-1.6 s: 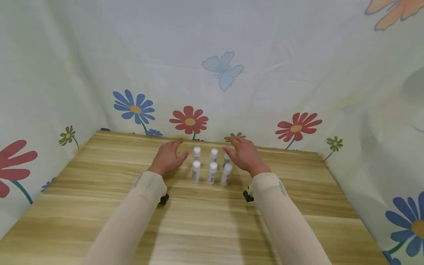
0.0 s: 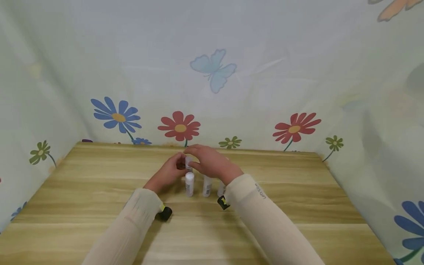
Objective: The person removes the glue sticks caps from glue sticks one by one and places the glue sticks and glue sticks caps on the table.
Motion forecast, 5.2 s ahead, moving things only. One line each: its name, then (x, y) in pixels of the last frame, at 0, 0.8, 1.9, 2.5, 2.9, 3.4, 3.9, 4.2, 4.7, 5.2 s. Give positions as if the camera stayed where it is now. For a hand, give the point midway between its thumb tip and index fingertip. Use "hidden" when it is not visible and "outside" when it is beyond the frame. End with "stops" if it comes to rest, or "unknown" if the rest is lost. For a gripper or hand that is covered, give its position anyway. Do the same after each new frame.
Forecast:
white glue stick: (189, 165) (189, 161) (200, 175) (205, 194) (207, 201) (209, 202) (210, 206) (210, 206) (209, 207) (197, 208)
translucent glue stick cap: (189, 158) (188, 153) (201, 164) (205, 182) (209, 189) (212, 190) (214, 193) (214, 194) (221, 193) (218, 206)
left hand: (195, 163) (196, 156) (208, 168) (213, 186) (215, 193) (217, 194) (217, 197) (217, 198) (216, 200) (204, 205)
right hand: (190, 158) (191, 153) (202, 163) (205, 181) (209, 189) (212, 189) (216, 191) (217, 191) (223, 196) (223, 209)

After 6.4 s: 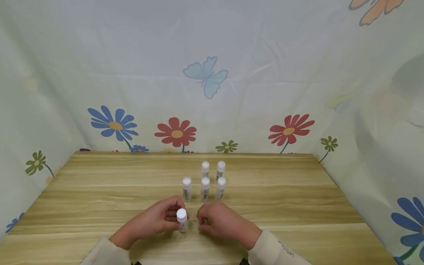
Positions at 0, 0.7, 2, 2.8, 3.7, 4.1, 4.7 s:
left hand: (189, 217) (190, 217) (186, 202) (186, 189) (193, 185) (194, 185) (192, 181)
right hand: (205, 224) (203, 224) (203, 214) (192, 194) (186, 181) (187, 180) (184, 177)

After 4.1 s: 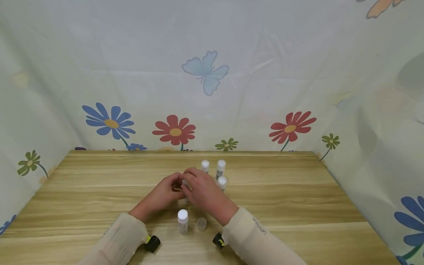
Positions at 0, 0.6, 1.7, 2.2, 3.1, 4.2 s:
white glue stick: (185, 192) (183, 188) (184, 198) (187, 217) (195, 248) (194, 264)
translucent glue stick cap: (185, 183) (182, 180) (184, 188) (187, 204) (194, 238) (196, 254)
left hand: (194, 185) (191, 181) (193, 192) (198, 208) (203, 237) (204, 250)
right hand: (186, 180) (183, 177) (184, 187) (187, 204) (193, 239) (199, 256)

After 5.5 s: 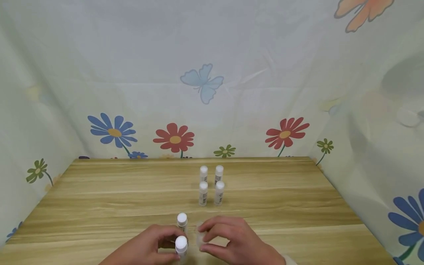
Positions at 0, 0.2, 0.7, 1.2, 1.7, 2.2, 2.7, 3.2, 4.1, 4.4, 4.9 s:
translucent glue stick cap: (202, 239) (202, 239) (202, 243) (202, 248) (200, 250) (200, 250) (201, 251) stops
left hand: (189, 245) (189, 243) (188, 242) (188, 244) (187, 245) (187, 245) (187, 245) (187, 246) (180, 223) (180, 212) (185, 200)
right hand: (207, 243) (206, 242) (206, 244) (206, 248) (204, 250) (204, 252) (204, 252) (204, 252) (206, 242) (207, 231) (206, 219)

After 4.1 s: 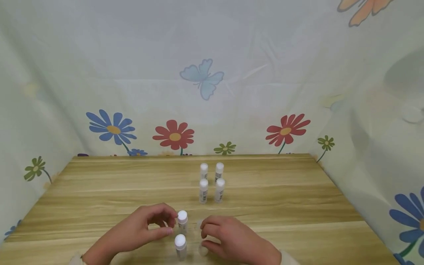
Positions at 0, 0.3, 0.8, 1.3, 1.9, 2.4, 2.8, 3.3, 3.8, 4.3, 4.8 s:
left hand: (180, 221) (180, 210) (184, 197) (192, 187) (202, 186) (207, 185) (209, 185) (208, 185) (206, 184) stops
right hand: (206, 239) (207, 229) (206, 217) (205, 203) (205, 191) (206, 186) (205, 182) (202, 180) (201, 177) (198, 176) (197, 175)

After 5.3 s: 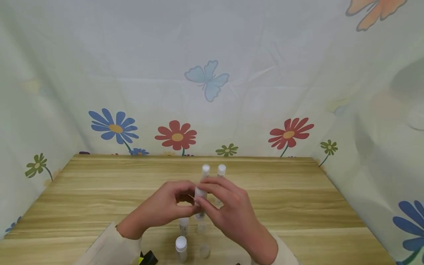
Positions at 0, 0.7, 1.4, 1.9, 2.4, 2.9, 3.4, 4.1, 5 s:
white glue stick: (200, 205) (200, 226) (199, 241) (198, 246) (195, 243) (190, 238) (178, 229) (162, 219) (165, 221)
translucent glue stick cap: (201, 193) (201, 213) (201, 227) (200, 231) (206, 222) (208, 218) (213, 216) (217, 216) (218, 224)
left hand: (207, 200) (207, 219) (206, 231) (206, 234) (200, 235) (196, 231) (184, 222) (170, 214) (172, 218)
right hand: (200, 192) (200, 212) (202, 227) (202, 231) (206, 223) (210, 219) (214, 218) (218, 218) (221, 224)

